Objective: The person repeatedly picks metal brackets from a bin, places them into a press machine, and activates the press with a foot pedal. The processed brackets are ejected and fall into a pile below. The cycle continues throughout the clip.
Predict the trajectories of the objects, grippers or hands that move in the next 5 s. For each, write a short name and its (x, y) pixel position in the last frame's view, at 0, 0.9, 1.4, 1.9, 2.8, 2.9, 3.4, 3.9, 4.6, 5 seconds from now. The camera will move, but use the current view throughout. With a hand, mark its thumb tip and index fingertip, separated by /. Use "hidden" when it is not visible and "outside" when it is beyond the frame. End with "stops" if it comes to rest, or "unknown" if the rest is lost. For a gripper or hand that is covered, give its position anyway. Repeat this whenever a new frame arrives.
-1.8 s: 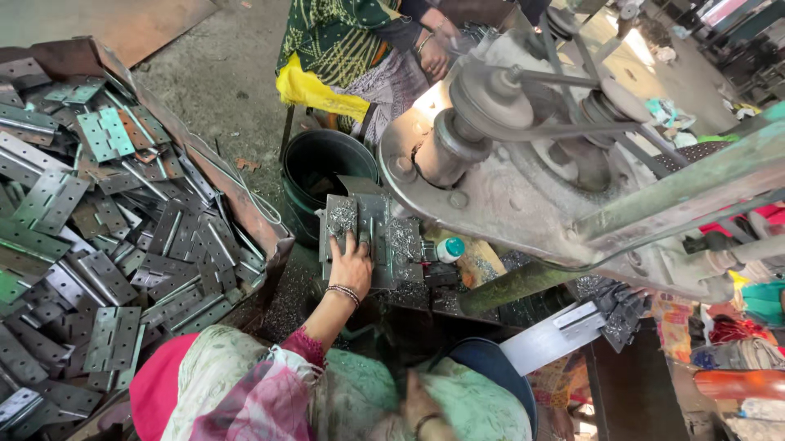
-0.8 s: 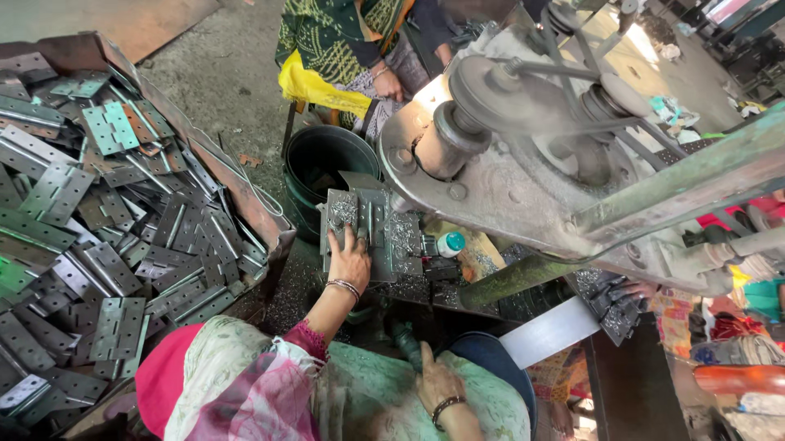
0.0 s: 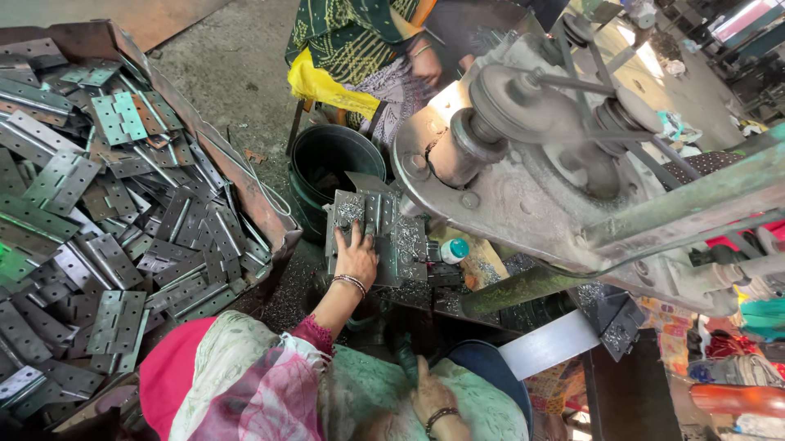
steel hinge bracket: hidden (114, 313) (116, 307) (167, 287) (371, 254) (372, 253) (373, 233) (371, 226) (374, 218) (375, 217)
press lever with dark wrapped handle: (406, 359) (408, 331) (411, 334) (403, 338) (405, 355) (406, 357) (403, 357) (398, 366) stops
left hand: (378, 257)/(368, 248) (193, 302)/(180, 281) (123, 318)/(88, 297) (167, 289)/(141, 265) (374, 296)/(373, 279) (375, 289)/(380, 273) (369, 288)/(369, 268) (371, 276)/(366, 267) (369, 263)/(363, 254) (367, 262)/(362, 254)
right hand: (412, 394)/(420, 356) (419, 363)/(428, 330) (421, 365)/(429, 333) (413, 371)/(425, 339) (405, 379)/(417, 346) (405, 380)/(417, 347) (406, 388)/(416, 352) (399, 391)/(409, 359) (403, 388)/(411, 357) (404, 387)/(414, 354)

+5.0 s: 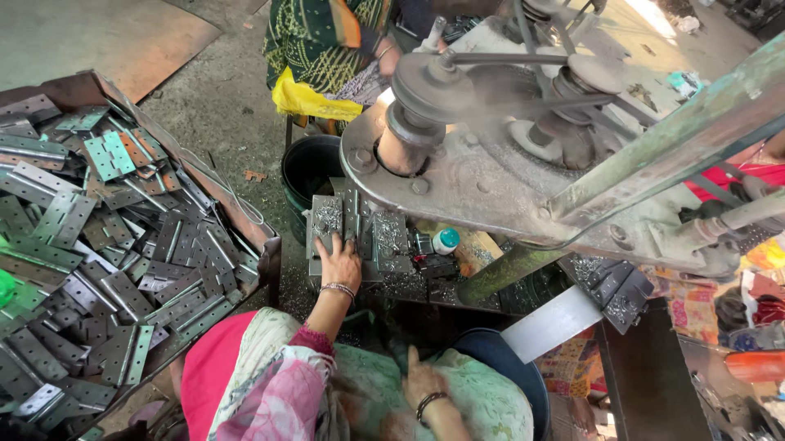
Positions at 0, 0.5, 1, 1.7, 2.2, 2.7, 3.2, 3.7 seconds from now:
steel hinge bracket: (358, 217) (357, 216) (357, 219) (357, 214) (355, 219) (356, 267) (376, 266) (364, 261)
left hand: (357, 261)/(352, 254) (358, 263)/(353, 252) (354, 248)/(350, 240) (357, 237)/(355, 226) (352, 244)/(348, 234) (347, 302)/(346, 290) (349, 273)/(353, 261) (348, 287)/(347, 262)
right hand: (407, 379)/(415, 347) (398, 386)/(406, 359) (399, 385)/(404, 352) (401, 387)/(406, 354) (403, 375)/(412, 342) (401, 370)/(410, 336) (395, 288)/(405, 272) (378, 283)/(373, 268)

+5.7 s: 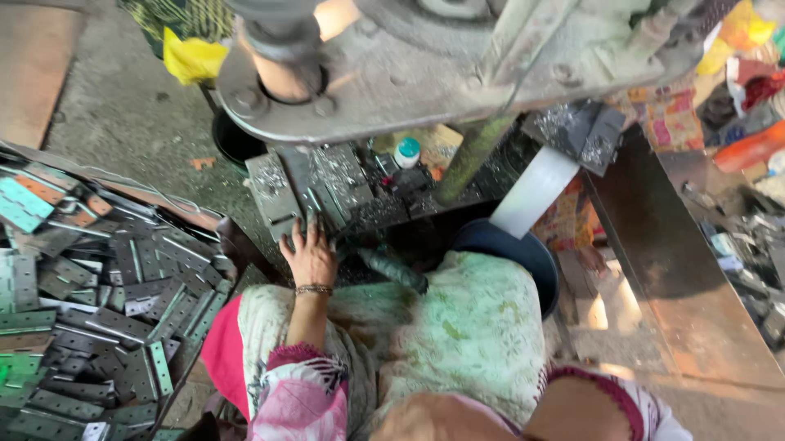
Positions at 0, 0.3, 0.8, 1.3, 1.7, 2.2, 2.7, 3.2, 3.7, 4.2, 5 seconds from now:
steel hinge bracket: (316, 211) (322, 206) (313, 194) (310, 186) (308, 179) (305, 173) (307, 165) (306, 160) hidden hidden hidden
steel hinge bracket: hidden hidden hidden hidden hidden hidden hidden hidden hidden (146, 354) (215, 239)
press lever with dark wrapped handle: (392, 269) (385, 263) (394, 276) (392, 269) (397, 284) (394, 286) (397, 282) (397, 282) (395, 264) (398, 250) (396, 258)
left hand: (333, 240)/(318, 219) (332, 230)/(317, 214) (322, 216)/(311, 207) (315, 213)/(311, 204) (313, 209)/(308, 199) (311, 204)/(308, 197) (312, 195)/(306, 190) (312, 190)/(304, 182) (198, 272)/(197, 264) (185, 351)/(155, 348) (218, 245)/(192, 234)
right hand: outside (397, 309)/(387, 264) (409, 295)/(408, 272) (406, 295)/(408, 267) (407, 300)/(408, 272) (406, 304)/(404, 274) (411, 299)/(411, 269) (413, 295)/(406, 263) (411, 287)/(409, 253) (419, 272)/(414, 240) (414, 279)/(411, 247)

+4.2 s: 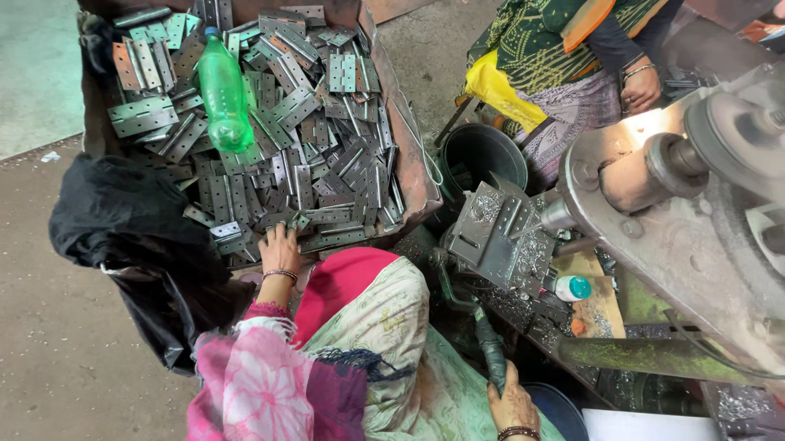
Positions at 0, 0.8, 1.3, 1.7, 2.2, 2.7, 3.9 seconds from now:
steel hinge bracket: (283, 222) (405, 209) (488, 255) (502, 225) (501, 223) (503, 222) (506, 216)
press lever with dark wrapped handle: (491, 350) (485, 354) (481, 363) (480, 362) (472, 372) (463, 374) (459, 372)
left hand: (300, 245)/(291, 224) (403, 214)/(398, 192) (481, 296)/(483, 271) (488, 269)/(488, 252) (484, 270)/(484, 255) (482, 273)/(489, 254) (484, 261)/(482, 250)
right hand: (489, 385)/(510, 358) (481, 385)/(504, 360) (474, 384)/(498, 360) (474, 388)/(497, 363) (464, 391)/(488, 367) (456, 393)/(478, 370) (458, 393)/(480, 366)

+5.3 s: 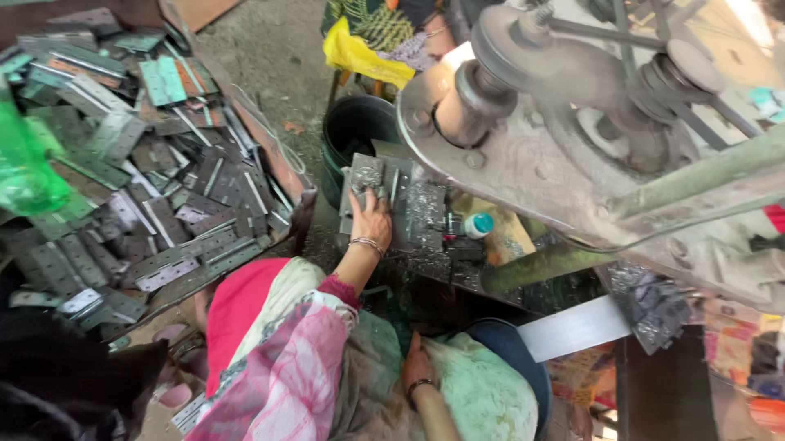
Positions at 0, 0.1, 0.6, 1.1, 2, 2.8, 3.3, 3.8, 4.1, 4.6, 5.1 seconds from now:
steel hinge bracket: (394, 186) (394, 187) (397, 182) (398, 181) (388, 221) (408, 248) (392, 234) (391, 221) (389, 212) (389, 207) (391, 202)
press lever with dark wrapped handle: (404, 336) (403, 337) (408, 338) (413, 337) (410, 320) (422, 334) (416, 323) (409, 312) (403, 317) (407, 312) (403, 326)
left hand: (387, 222)/(384, 209) (386, 220)/(383, 207) (389, 206)/(387, 194) (389, 205)/(386, 196) (376, 251)/(372, 238) (378, 241)/(379, 229) (378, 241)/(375, 220) (393, 247)/(383, 234) (390, 237)/(381, 229) (386, 231)/(381, 224) (386, 225)/(381, 218)
right hand: (408, 362)/(417, 329) (407, 360)/(417, 330) (409, 358)/(424, 328) (412, 357)/(425, 328) (411, 345)/(424, 315) (425, 273)/(436, 257) (403, 251)/(399, 229) (402, 327)/(418, 295) (399, 338)/(417, 309) (401, 332)/(418, 317) (396, 339)/(413, 318)

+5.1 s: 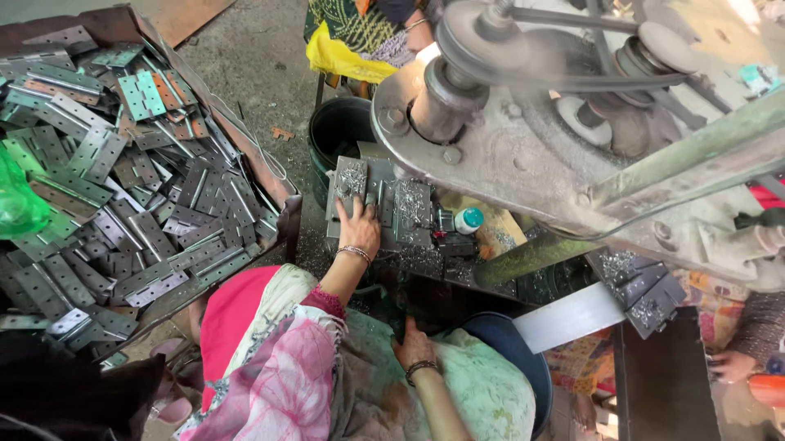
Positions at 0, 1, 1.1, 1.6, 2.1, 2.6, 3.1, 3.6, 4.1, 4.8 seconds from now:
steel hinge bracket: (379, 202) (384, 181) (385, 180) (381, 179) hidden hidden hidden hidden hidden hidden
steel hinge bracket: (146, 238) (146, 238) (146, 238) (146, 238) (145, 236) (153, 243) (205, 243) (380, 199) (380, 187) (380, 179)
press lever with dark wrapped handle: (400, 325) (403, 319) (398, 332) (413, 302) (418, 297) (420, 299) (409, 300) (407, 308) (402, 319) (398, 323)
left hand: (376, 226)/(371, 219) (376, 215)/(372, 205) (376, 214)/(374, 205) (346, 212)/(343, 196) (190, 276)/(174, 257) (163, 272)/(164, 248) (201, 244)/(181, 224) (388, 260)/(387, 239) (379, 239)/(383, 222) (376, 229)/(372, 222)
right hand: (394, 338)/(410, 316) (399, 337)/(414, 311) (399, 343)/(411, 314) (410, 322)/(424, 300) (419, 320)/(435, 297) (419, 321)/(435, 296) (409, 324)/(425, 304) (402, 324)/(418, 305) (402, 338)/(413, 312) (398, 339)/(413, 315)

